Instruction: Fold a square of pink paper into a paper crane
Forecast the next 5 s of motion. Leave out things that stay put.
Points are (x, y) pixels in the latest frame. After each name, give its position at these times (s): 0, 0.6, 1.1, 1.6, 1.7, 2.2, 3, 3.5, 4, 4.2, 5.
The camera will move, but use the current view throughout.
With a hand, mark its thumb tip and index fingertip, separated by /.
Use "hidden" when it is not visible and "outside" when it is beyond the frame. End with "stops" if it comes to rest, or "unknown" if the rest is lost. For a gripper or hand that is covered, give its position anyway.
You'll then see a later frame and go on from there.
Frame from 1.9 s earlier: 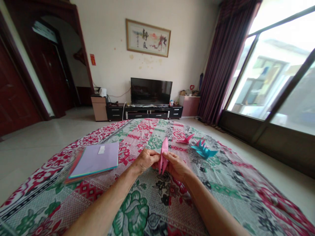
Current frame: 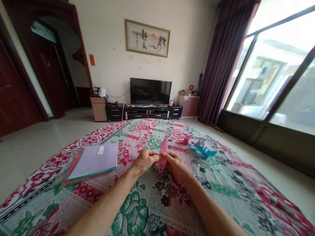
pink folded origami paper: (163, 155) (164, 153) (163, 154) (164, 157) (164, 157) (164, 159) (162, 159) (162, 161) (163, 163) (162, 160) (165, 165)
left hand: (163, 156)/(160, 161) (160, 156)/(159, 160) (161, 153)/(161, 154) (163, 157)/(164, 159) (164, 157)/(164, 158) (164, 158)/(164, 160) (165, 161)/(162, 166) (165, 163)/(158, 168) (165, 163)/(158, 169) (164, 162)/(159, 168) (166, 167)/(161, 175)
right hand: (163, 154)/(161, 156) (162, 153)/(161, 157) (163, 153)/(161, 155) (165, 152)/(163, 154) (165, 152)/(164, 154) (165, 152)/(165, 155) (167, 149)/(165, 154) (163, 157)/(163, 159) (163, 159)/(162, 159) (166, 155)/(166, 150) (170, 154)/(167, 156)

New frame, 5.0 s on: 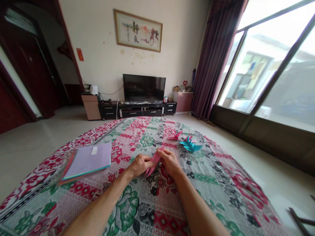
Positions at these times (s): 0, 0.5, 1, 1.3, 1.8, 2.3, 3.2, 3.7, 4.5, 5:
pink folded origami paper: (155, 161) (154, 161) (152, 155) (153, 155) (152, 154) (152, 153) (152, 153) (152, 152) (152, 152) (150, 154)
left hand: (155, 163)/(151, 169) (154, 164)/(151, 171) (153, 157)/(147, 164) (153, 157)/(147, 164) (153, 156)/(149, 163) (152, 155)/(148, 163) (152, 156)/(147, 164) (151, 153)/(150, 161) (150, 153)/(152, 158) (148, 153)/(149, 158)
right hand: (159, 151)/(157, 153) (162, 148)/(160, 149) (162, 147)/(160, 144) (157, 150)/(157, 145) (157, 151)/(155, 144) (156, 151)/(156, 146) (153, 153)/(152, 152) (153, 154)/(153, 155) (153, 153)/(151, 153) (153, 156)/(147, 154)

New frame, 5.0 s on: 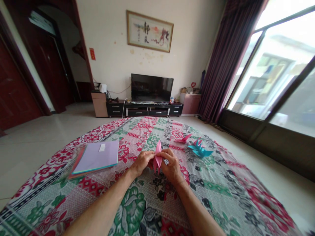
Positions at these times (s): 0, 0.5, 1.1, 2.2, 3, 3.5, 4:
pink folded origami paper: (158, 156) (156, 153) (158, 152) (154, 152) (156, 147) (158, 151) (160, 151)
left hand: (156, 155)/(157, 160) (156, 155)/(160, 155) (157, 155)/(161, 155) (154, 150)/(155, 152) (155, 149)/(155, 152) (156, 151)/(159, 155) (157, 152)/(159, 154)
right hand: (161, 158)/(155, 156) (164, 152)/(160, 150) (160, 155)/(157, 153) (158, 157)/(157, 154) (157, 153)/(154, 154) (160, 152)/(158, 152) (161, 153)/(158, 151)

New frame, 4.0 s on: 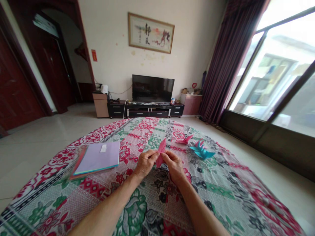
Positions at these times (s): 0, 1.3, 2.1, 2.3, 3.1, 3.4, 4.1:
pink folded origami paper: (161, 152) (162, 153) (159, 151) (160, 155) (158, 161) stops
left hand: (159, 153)/(161, 156) (158, 151)/(158, 148) (159, 153)/(161, 151) (160, 155)/(162, 153) stops

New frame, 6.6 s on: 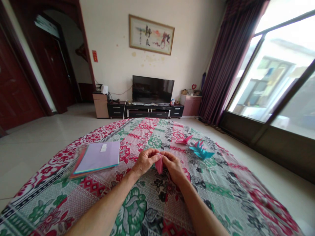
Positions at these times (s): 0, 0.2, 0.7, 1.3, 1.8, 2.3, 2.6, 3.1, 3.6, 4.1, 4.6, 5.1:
pink folded origami paper: (159, 164) (160, 165) (159, 165) (158, 163) (159, 163) (158, 164) (159, 164) (157, 163) (156, 157) (160, 152) stops

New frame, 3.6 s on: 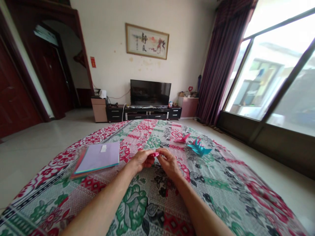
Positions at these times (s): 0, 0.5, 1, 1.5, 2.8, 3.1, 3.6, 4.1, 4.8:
pink folded origami paper: (155, 155) (159, 149) (158, 150) (159, 150) (156, 150) (156, 150) (155, 150) (155, 148) (154, 147)
left hand: (156, 150)/(155, 155) (157, 150)/(157, 148) (157, 150)/(157, 150) (157, 151)/(158, 150) (157, 154)/(158, 152) (158, 154)/(158, 151) (157, 153)/(159, 151) (156, 153)/(158, 152) (156, 151)/(157, 150)
right hand: (158, 155)/(155, 153) (160, 152)/(157, 150) (160, 153)/(158, 149) (161, 152)/(161, 150) (160, 151)/(161, 149) (160, 151)/(160, 150) (159, 152)/(159, 151) (160, 151)/(158, 152) (157, 153)/(157, 149)

